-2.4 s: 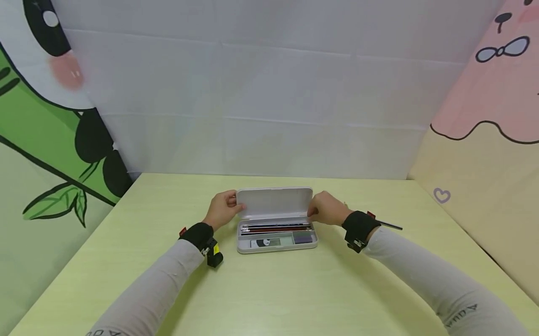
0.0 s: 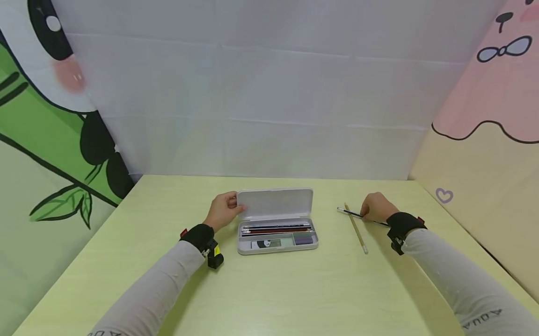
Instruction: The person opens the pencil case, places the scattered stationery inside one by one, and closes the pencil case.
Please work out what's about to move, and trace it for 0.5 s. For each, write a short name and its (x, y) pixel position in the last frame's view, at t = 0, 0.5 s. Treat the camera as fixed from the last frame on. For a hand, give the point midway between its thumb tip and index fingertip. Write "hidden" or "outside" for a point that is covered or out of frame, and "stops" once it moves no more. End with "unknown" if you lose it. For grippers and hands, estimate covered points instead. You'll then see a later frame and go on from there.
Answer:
black pencil: (367, 217) (357, 209)
right hand: (354, 217) (344, 210)

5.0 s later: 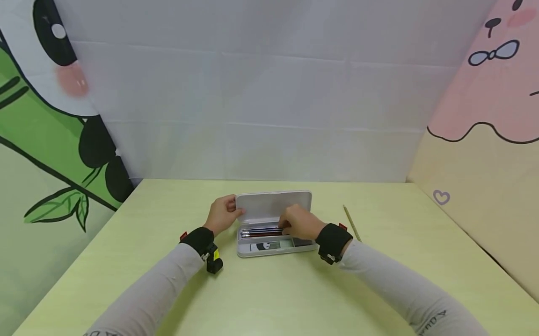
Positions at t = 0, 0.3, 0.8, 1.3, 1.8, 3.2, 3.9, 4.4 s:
yellow pencil: (355, 230) (355, 230) (355, 230) (356, 227) (357, 226) (353, 205) (332, 199) (312, 203)
right hand: (273, 230) (278, 231) (290, 225) (318, 224) (343, 225) (341, 207) (320, 201) (301, 207)

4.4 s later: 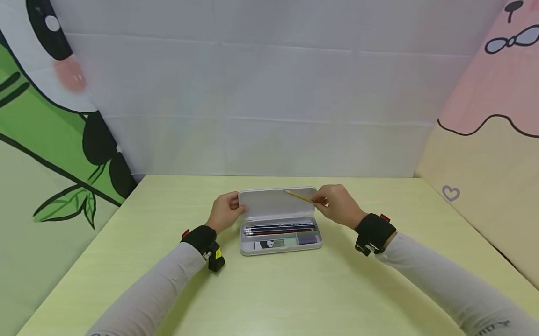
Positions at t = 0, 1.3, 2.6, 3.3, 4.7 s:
white pencil case: (280, 222) (280, 222) (280, 222) (279, 220) (281, 235)
yellow pencil: (315, 203) (274, 226) (276, 228) (278, 228) hidden
left hand: (241, 203) (241, 203) (242, 202) (242, 202) (252, 236)
right hand: (305, 205) (267, 224) (271, 225) (286, 194) (300, 234)

